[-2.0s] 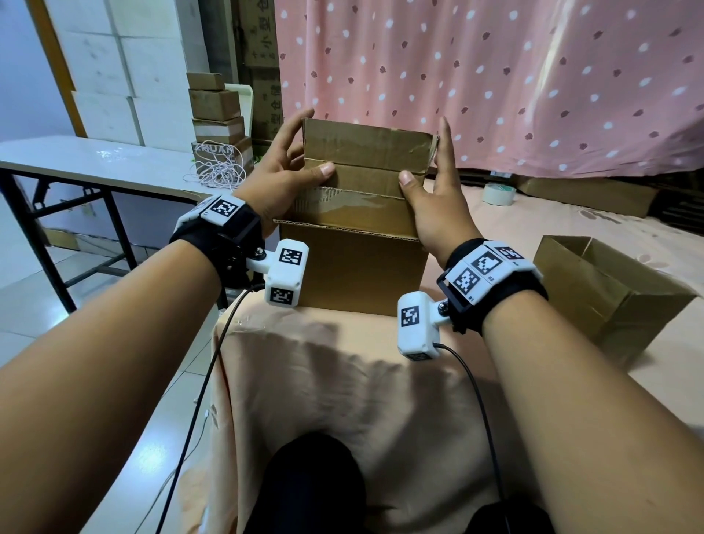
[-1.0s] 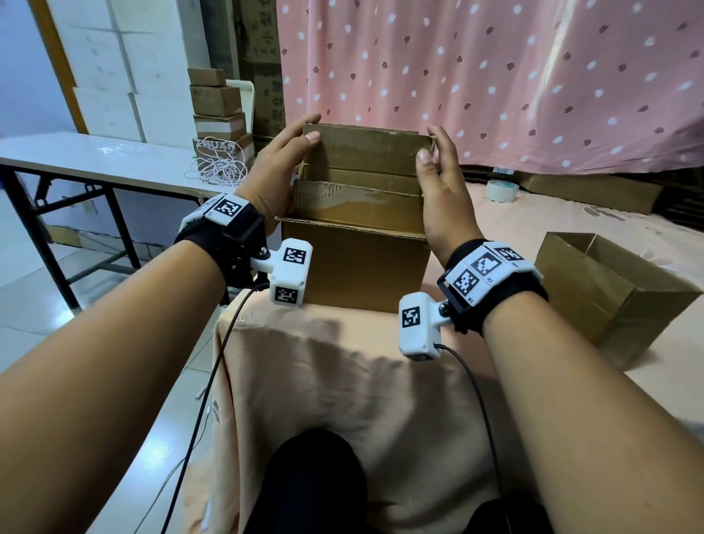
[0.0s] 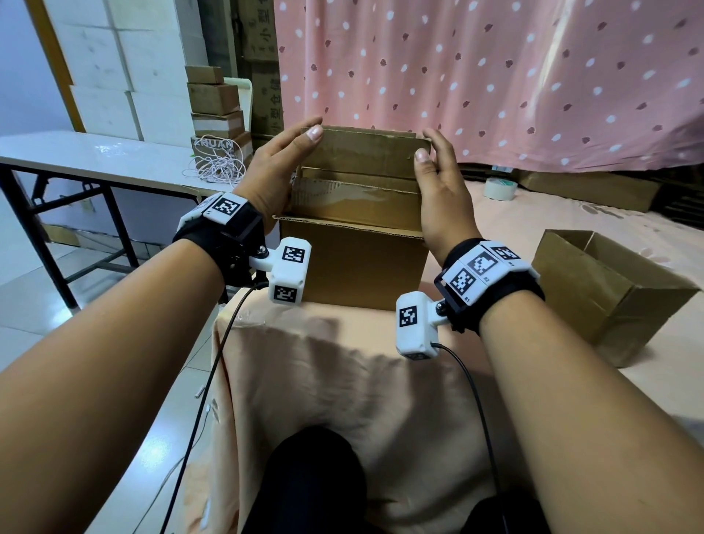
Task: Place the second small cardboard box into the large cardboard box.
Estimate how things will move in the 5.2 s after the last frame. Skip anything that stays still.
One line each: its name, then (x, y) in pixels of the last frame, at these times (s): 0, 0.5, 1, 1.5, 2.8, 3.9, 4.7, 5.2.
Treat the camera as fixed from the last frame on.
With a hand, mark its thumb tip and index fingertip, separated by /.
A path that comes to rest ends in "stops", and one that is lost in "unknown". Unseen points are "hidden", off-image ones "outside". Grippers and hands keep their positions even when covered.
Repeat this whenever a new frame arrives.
medium-small cardboard box: (364, 160) (363, 159) (362, 160) (362, 162) (357, 167) (356, 173) (359, 178) (360, 183)
left hand: (321, 130)/(326, 119) (321, 130)/(325, 119) (318, 131)/(324, 121) (317, 131)/(325, 130) (316, 132)/(330, 151) (315, 134)/(325, 162) (313, 163)/(319, 164) (299, 174)/(277, 151)
right hand: (421, 151)/(423, 130) (420, 152)/(423, 130) (421, 152)/(423, 132) (421, 153)/(421, 136) (415, 158)/(411, 155) (415, 164)/(406, 174) (416, 181)/(400, 195) (413, 191)/(433, 171)

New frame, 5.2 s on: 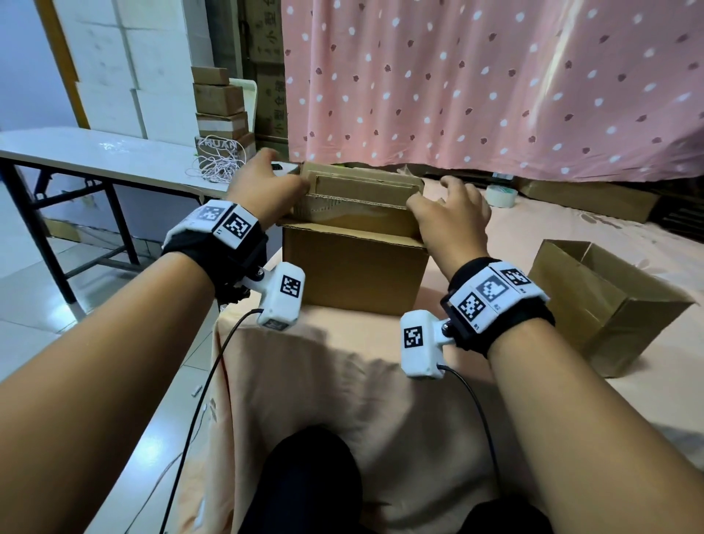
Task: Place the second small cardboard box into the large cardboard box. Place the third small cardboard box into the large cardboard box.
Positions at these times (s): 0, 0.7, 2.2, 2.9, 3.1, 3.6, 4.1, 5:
small cardboard box: (606, 304) (606, 304) (606, 304) (596, 320) (596, 311) (621, 269) (653, 164) (427, 106)
left hand: (303, 179)/(282, 156) (301, 166)/(317, 184) (442, 165)/(402, 133) (574, 288)/(616, 270) (580, 308)/(600, 285) (572, 273)/(531, 196) (599, 160)/(578, 141) (386, 105)/(373, 86)
right hand: (415, 199)/(435, 179) (446, 193)/(432, 205) (454, 188)/(489, 186) (613, 269)/(671, 243) (593, 307)/(697, 270) (620, 282)/(674, 270) (660, 192)/outside (449, 119)/(463, 87)

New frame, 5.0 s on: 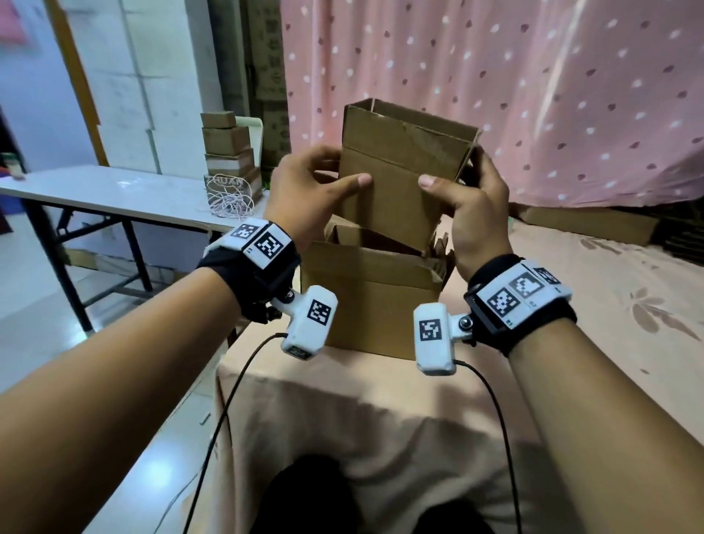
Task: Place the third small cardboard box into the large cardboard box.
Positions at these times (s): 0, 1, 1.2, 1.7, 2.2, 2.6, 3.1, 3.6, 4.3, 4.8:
small cardboard box: (404, 174) (387, 186) (384, 195) (385, 203) (389, 213) (392, 212) (387, 221) (385, 233) stops
left hand: (367, 174)/(356, 155) (353, 182)/(346, 178) (350, 188)/(342, 182) (357, 198)/(352, 187) (349, 222)/(350, 210) (350, 223)/(351, 207) (345, 238)/(335, 169) (347, 232)/(347, 184) (347, 231)/(350, 230) (350, 224)/(337, 250)
right hand: (424, 186)/(438, 155) (414, 152)/(414, 175) (409, 163)/(412, 188) (413, 181)/(415, 189) (410, 204)/(413, 206) (411, 209)/(432, 196) (404, 231)/(437, 177) (408, 223)/(412, 196) (418, 236)/(421, 206) (416, 251)/(401, 206)

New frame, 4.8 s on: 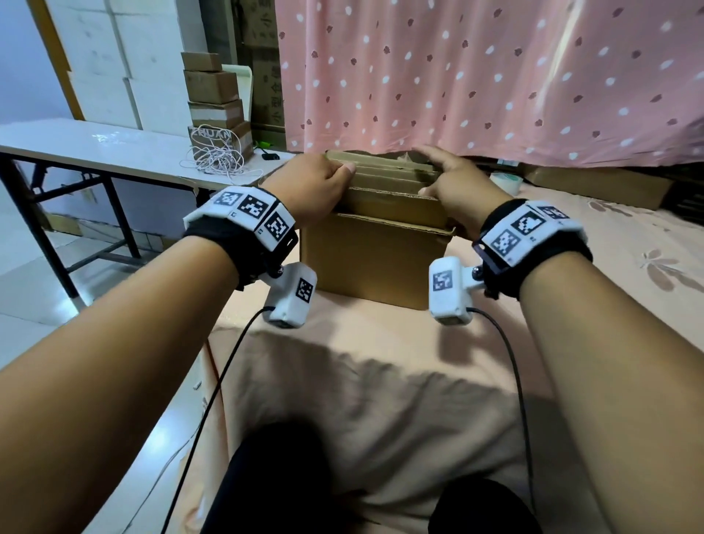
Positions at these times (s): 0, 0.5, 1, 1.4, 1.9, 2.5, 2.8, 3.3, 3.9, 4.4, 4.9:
large cardboard box: (372, 254) (372, 254) (371, 235) (371, 237) (374, 231) (379, 229) (395, 236) (436, 252) (445, 237) (430, 253) (431, 252)
left hand: (351, 159)/(335, 193) (289, 100)/(284, 143) (324, 136)/(346, 159) (352, 182)/(347, 185) (359, 174)/(342, 185) (352, 168)/(350, 152) (364, 175)/(368, 177) (405, 187)/(398, 181) (409, 164)/(403, 165) (408, 177)/(396, 171) (406, 167)/(410, 174)
right hand: (424, 195)/(408, 144) (491, 149)/(514, 164) (467, 178)/(428, 186) (410, 217)/(422, 194) (409, 201)/(419, 189) (420, 202)/(449, 170) (446, 208)/(451, 180) (495, 228)/(500, 193) (502, 207)/(511, 171) (479, 228)/(492, 187) (474, 235)/(486, 209)

